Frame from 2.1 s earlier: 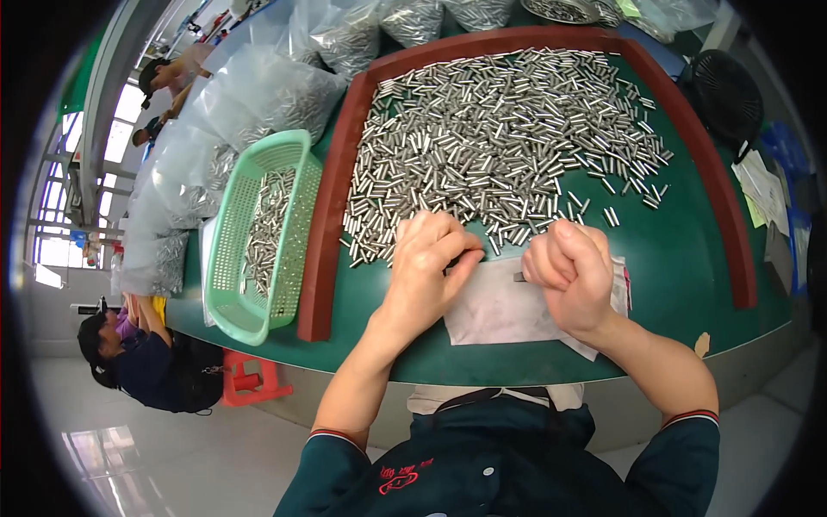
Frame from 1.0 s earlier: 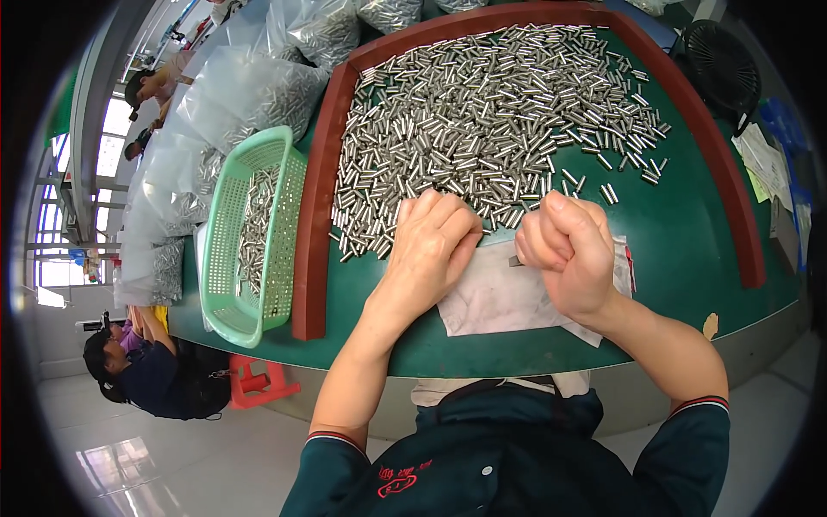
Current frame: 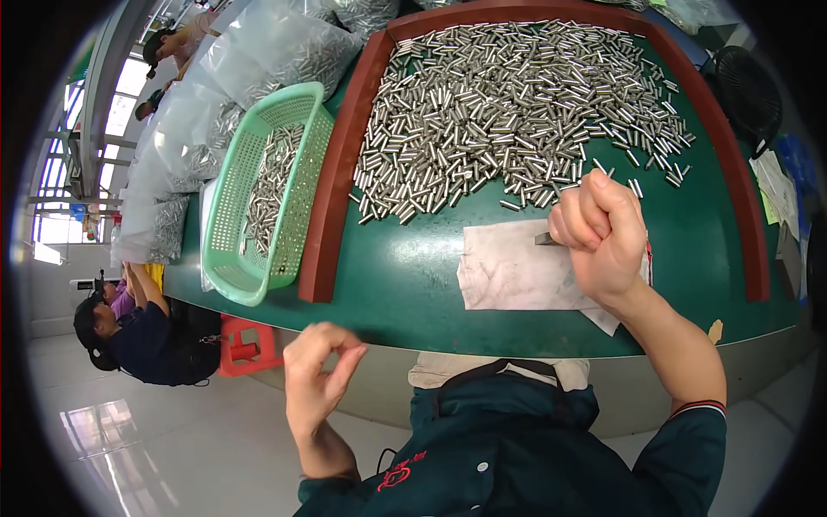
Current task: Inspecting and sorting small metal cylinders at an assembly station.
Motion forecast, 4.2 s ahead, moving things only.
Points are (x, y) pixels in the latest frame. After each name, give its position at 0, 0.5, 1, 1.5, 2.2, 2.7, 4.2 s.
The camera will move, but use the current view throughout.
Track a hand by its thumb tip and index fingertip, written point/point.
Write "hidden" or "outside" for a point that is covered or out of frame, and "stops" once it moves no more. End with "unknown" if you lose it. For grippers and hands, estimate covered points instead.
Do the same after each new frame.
flat metal hand tool: (544, 239) (548, 237) hidden hidden (549, 238) (562, 241) (559, 237)
small metal cylinder: hidden (509, 210) (527, 247) (527, 248) (523, 248) (528, 238) hidden
left hand: (359, 351)/(347, 350) (493, 214)/(494, 206) (510, 252)/(507, 247) (506, 252)/(506, 246) (514, 252)/(511, 247) (518, 238)/(515, 234) (510, 195)/(508, 186)

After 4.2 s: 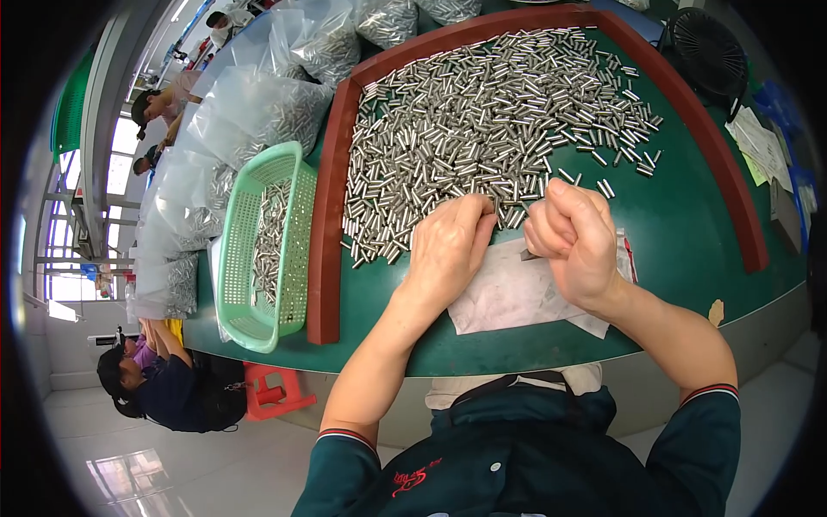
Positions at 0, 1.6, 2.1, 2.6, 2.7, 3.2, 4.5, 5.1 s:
small metal cylinder: hidden (503, 257) (499, 255) (458, 218) (454, 217) hidden hidden hidden
small metal cylinder: hidden hidden hidden hidden hidden hidden (505, 258) (451, 228)
left hand: (486, 219)/(482, 211) (488, 263)/(485, 260) (487, 259)/(484, 256) (445, 212)/(461, 212) (442, 208)/(457, 212) (489, 231)/(478, 226) (488, 266)/(484, 264) (438, 224)/(457, 219)
right hand: (552, 183)/(575, 236) (548, 189)/(568, 243) (544, 201)/(565, 251) (555, 193)/(575, 244) (557, 190)/(575, 243) (555, 187)/(574, 240) (542, 203)/(563, 255) (545, 196)/(568, 245)

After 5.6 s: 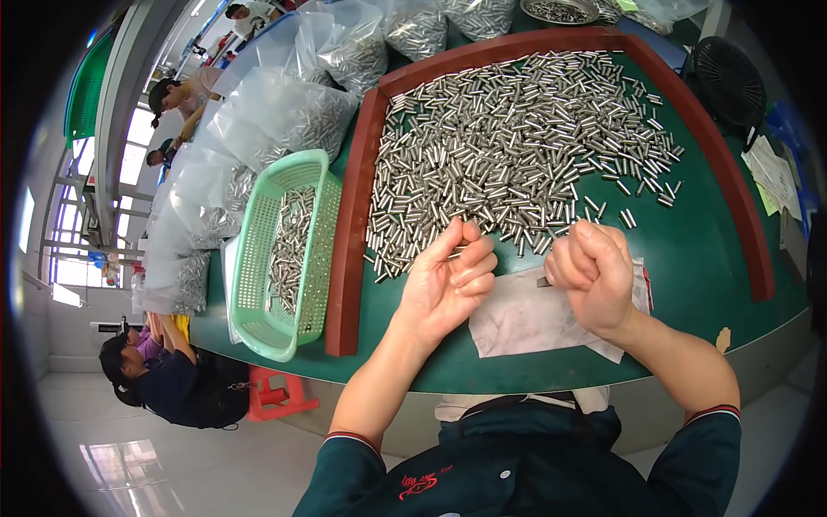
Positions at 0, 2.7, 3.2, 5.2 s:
small metal cylinder: hidden (528, 285) (527, 282) (505, 259)
left hand: (448, 221)/(464, 234) (513, 292)/(508, 290) (520, 288)/(515, 288) (494, 250)/(512, 257)
right hand: (579, 227)/(596, 276) (579, 226)/(596, 279) (571, 243)/(581, 287) (577, 225)/(594, 274)

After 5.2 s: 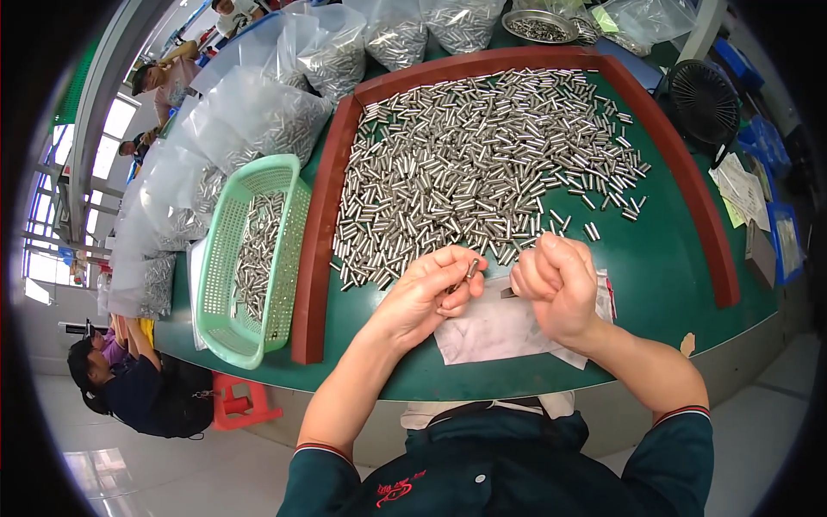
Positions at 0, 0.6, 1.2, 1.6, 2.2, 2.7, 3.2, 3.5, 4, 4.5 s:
small metal cylinder: hidden (473, 247) (493, 293) (493, 295) (472, 270) (465, 262) hidden hidden hidden hidden
small metal cylinder: hidden hidden hidden hidden hidden hidden hidden (481, 249) (495, 292) (496, 292)
left hand: (461, 261)/(478, 268) (465, 257)/(459, 249) (478, 299)/(475, 296) (474, 303)/(471, 299) (460, 275)/(462, 273) (454, 259)/(470, 252) (484, 264)/(470, 257) (471, 259)/(467, 253) (476, 297)/(474, 294) (477, 298)/(476, 295)

